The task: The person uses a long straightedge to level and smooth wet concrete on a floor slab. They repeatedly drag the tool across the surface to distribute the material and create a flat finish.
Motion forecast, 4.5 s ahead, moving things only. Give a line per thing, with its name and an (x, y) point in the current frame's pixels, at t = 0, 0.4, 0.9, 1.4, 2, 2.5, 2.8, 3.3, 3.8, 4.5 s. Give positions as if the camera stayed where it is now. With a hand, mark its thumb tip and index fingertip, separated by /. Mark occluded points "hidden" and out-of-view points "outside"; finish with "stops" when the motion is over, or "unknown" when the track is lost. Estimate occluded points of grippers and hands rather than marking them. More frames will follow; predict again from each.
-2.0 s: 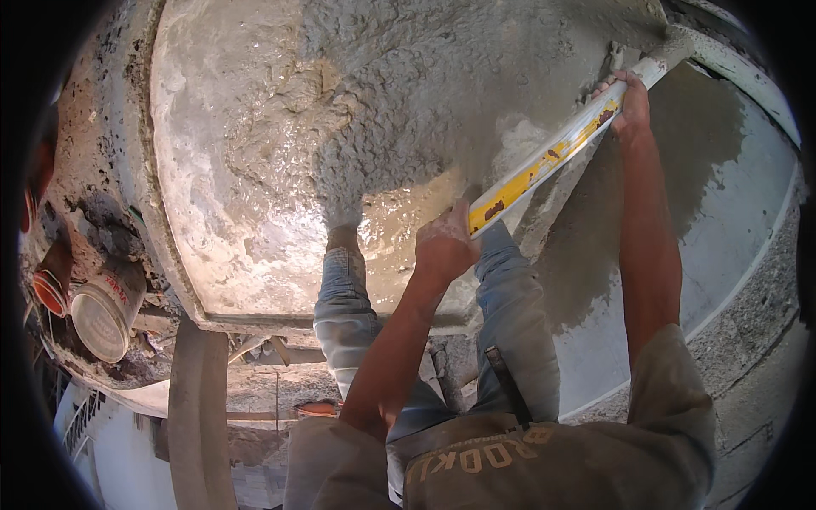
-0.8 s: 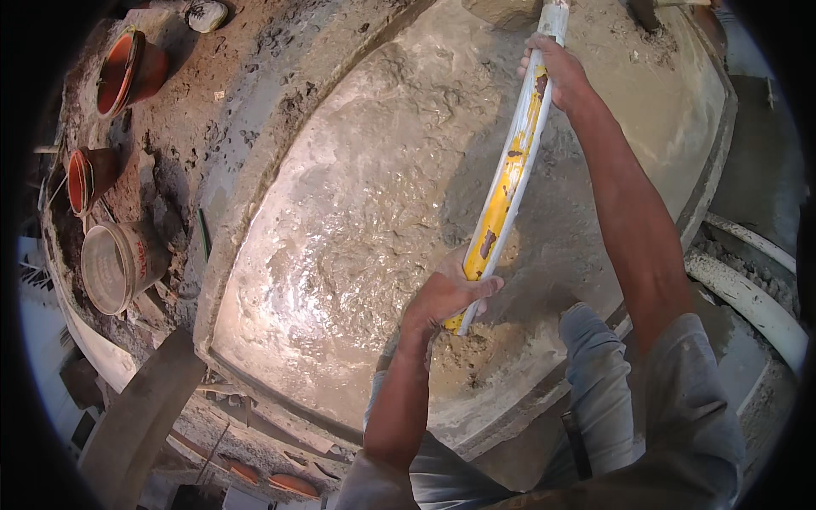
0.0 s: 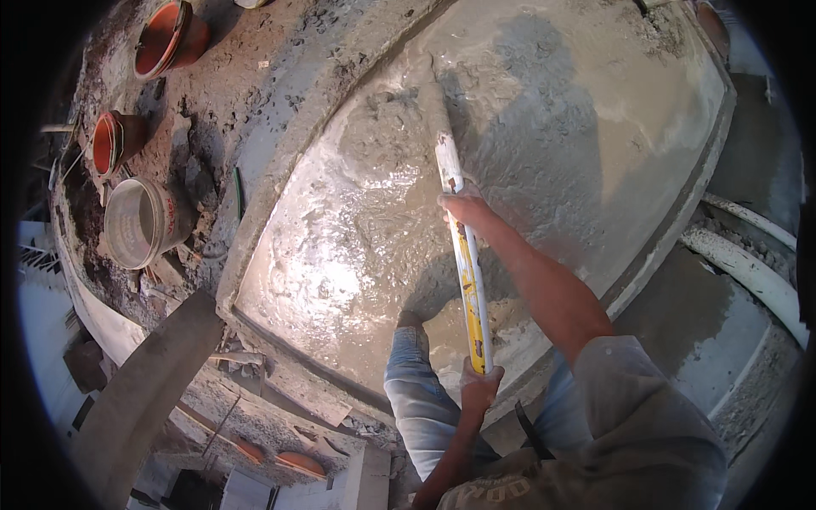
hoe with yellow and white handle: (462, 240) (587, 185) (522, 130) (499, 224) (458, 416) (488, 309) (588, 249) (642, 245) (402, 360) (609, 227)
left hand: (499, 369)/(481, 364) (541, 306)/(529, 299) (531, 187)/(532, 185) (511, 350)/(514, 344) (377, 410)/(372, 399) (406, 457)/(397, 454) (485, 342)/(480, 337) (558, 308)/(552, 285) (277, 383)/(270, 375) (513, 321)/(511, 311)
right hand: (438, 201)/(447, 195) (569, 170)/(570, 170) (492, 63)/(494, 71) (479, 175)/(481, 179) (461, 396)/(468, 387) (501, 266)/(498, 272) (598, 220)/(591, 225) (664, 214)/(659, 218) (427, 336)/(422, 338) (618, 192)/(614, 197)

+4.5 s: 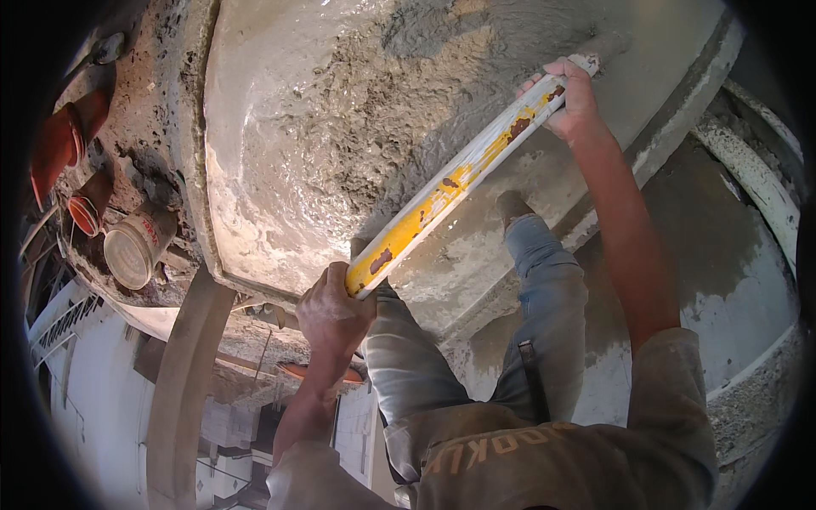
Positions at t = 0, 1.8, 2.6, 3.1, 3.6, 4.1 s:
hoe with yellow and white handle: (513, 127) (520, 65) (333, 236) (328, 355) (381, 177) (625, 128)
left hand: (362, 285)/(350, 277) (396, 220)/(380, 209) (286, 354)/(276, 340) (298, 417)/(290, 413) (288, 328)/(278, 326) (510, 219)/(500, 195)
right hand: (546, 63)/(544, 70) (546, 4)/(547, 10) (354, 181)/(358, 184) (313, 328)/(316, 330) (398, 120)/(398, 120) (660, 75)/(656, 78)

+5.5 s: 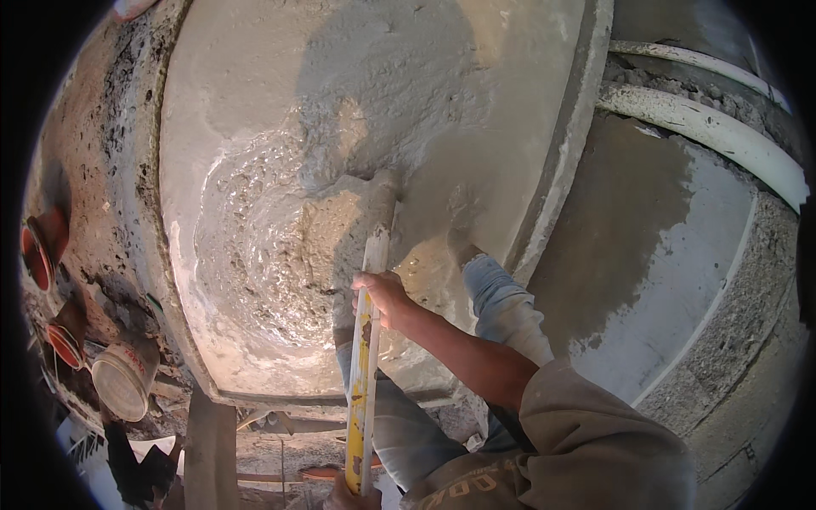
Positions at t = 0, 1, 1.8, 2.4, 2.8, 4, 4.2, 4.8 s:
hoe with yellow and white handle: (367, 319) (454, 285) (491, 84) (395, 280) (530, 240) (430, 238) (373, 302) (357, 439)
left hand: (372, 486)/(350, 478) (439, 383)/(425, 380) (478, 210)/(464, 208) (373, 378)/(363, 370) (461, 309)/(450, 291) (406, 368)/(405, 362) (369, 429)/(369, 419) (304, 479)/(294, 475)
right hand: (353, 282)/(358, 284) (456, 242)/(460, 239) (487, 40)/(488, 43) (387, 247)/(397, 244) (533, 198)/(540, 193) (433, 157)/(437, 163) (370, 231)/(373, 235) (329, 442)/(333, 438)

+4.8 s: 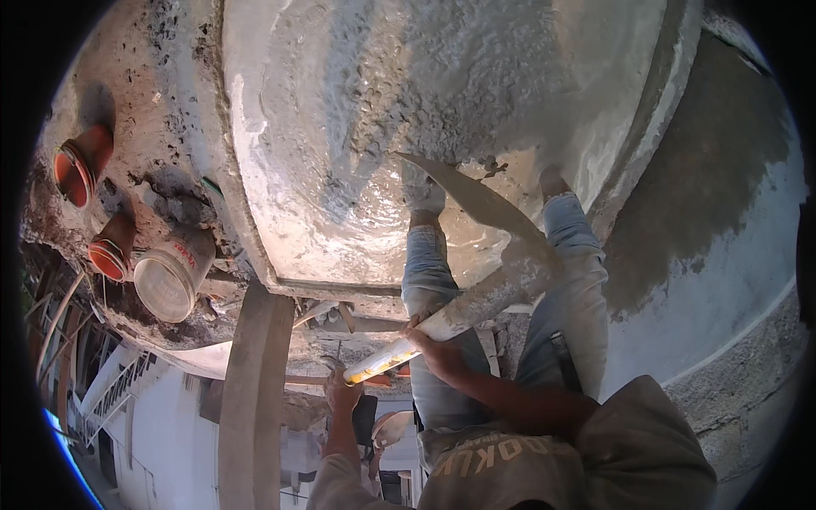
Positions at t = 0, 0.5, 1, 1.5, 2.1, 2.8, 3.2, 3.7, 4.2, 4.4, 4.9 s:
hoe with yellow and white handle: (433, 331) (508, 131) hidden (675, 49) (521, 157) (424, 313) (481, 140) (636, 64) (464, 173) (421, 202) hidden
left hand: (358, 377)/(346, 372) (447, 332)/(429, 334) (718, 78)/(706, 72) (670, 138)/(659, 134) (452, 329)/(437, 314) (368, 409)/(358, 403) (433, 396)/(411, 390) (551, 198)/(531, 175) (378, 312)/(363, 299) (364, 324)/(353, 314) (498, 73)/(473, 74)
right hand: (405, 327)/(411, 322) (516, 78)/(509, 84) unknown

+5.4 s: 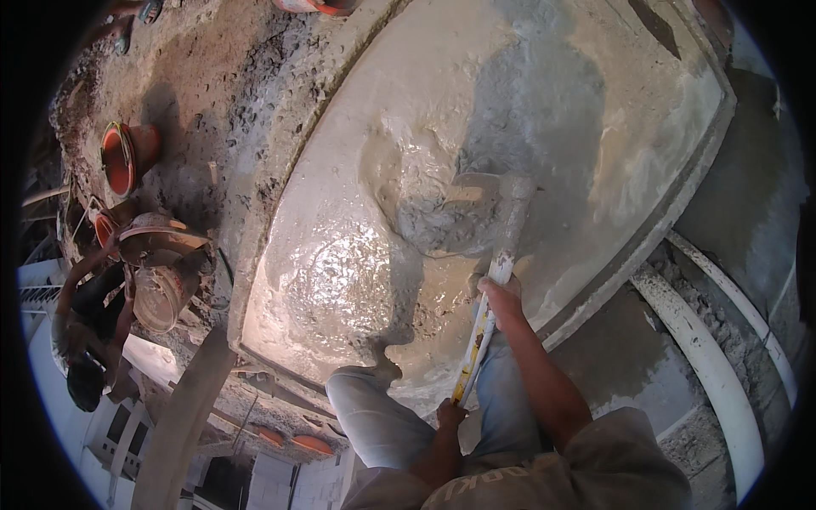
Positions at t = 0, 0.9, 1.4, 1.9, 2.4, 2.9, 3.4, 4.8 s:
hoe with yellow and white handle: (486, 316) (422, 92) (365, 153) (409, 282) (543, 221) (449, 187) (432, 351) (318, 317)
left hand: (468, 408)/(454, 401) (378, 219)/(372, 214) (322, 272)/(338, 273) (453, 393)/(444, 392) (455, 312)/(445, 299) (397, 308)/(386, 299) (404, 398)/(390, 387) (242, 328)/(238, 320)
right hand: (479, 275)/(485, 273) (445, 34)/(445, 40) (392, 97)/(395, 103) (387, 254)/(391, 253) (564, 163)/(556, 175) (461, 130)/(459, 135) (439, 323)/(446, 313) (332, 303)/(336, 303)

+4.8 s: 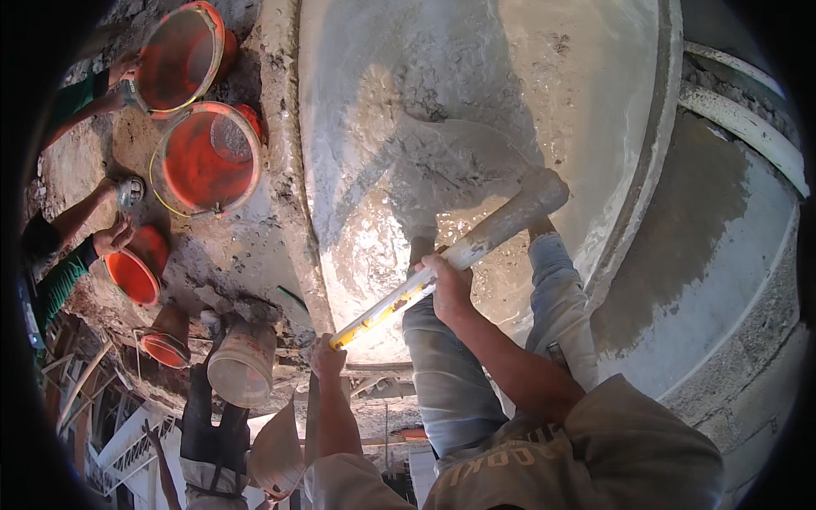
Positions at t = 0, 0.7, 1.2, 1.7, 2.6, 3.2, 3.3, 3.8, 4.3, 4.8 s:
hoe with yellow and white handle: (418, 286) (513, 166) (650, 86) (453, 231) (634, 77) (530, 182) (503, 203) (433, 299) (548, 79) (534, 0)
left hand: (341, 346)/(333, 340) (435, 339)/(422, 342) (562, 172)/(550, 152) (363, 335)/(347, 326) (573, 175)/(558, 162) (448, 346)/(433, 336) (418, 375)/(402, 367) (412, 448)/(399, 447) (490, 230)/(474, 225) (542, 89)/(534, 90)
right hand: (430, 256)/(434, 255) (513, 120)/(508, 126) (666, 49)/(660, 51) (474, 190)/(475, 192) (648, 23)/(639, 25) (530, 131)/(526, 136) (504, 157)/(502, 161) (429, 265)/(431, 265) (549, 28)/(544, 31) outside

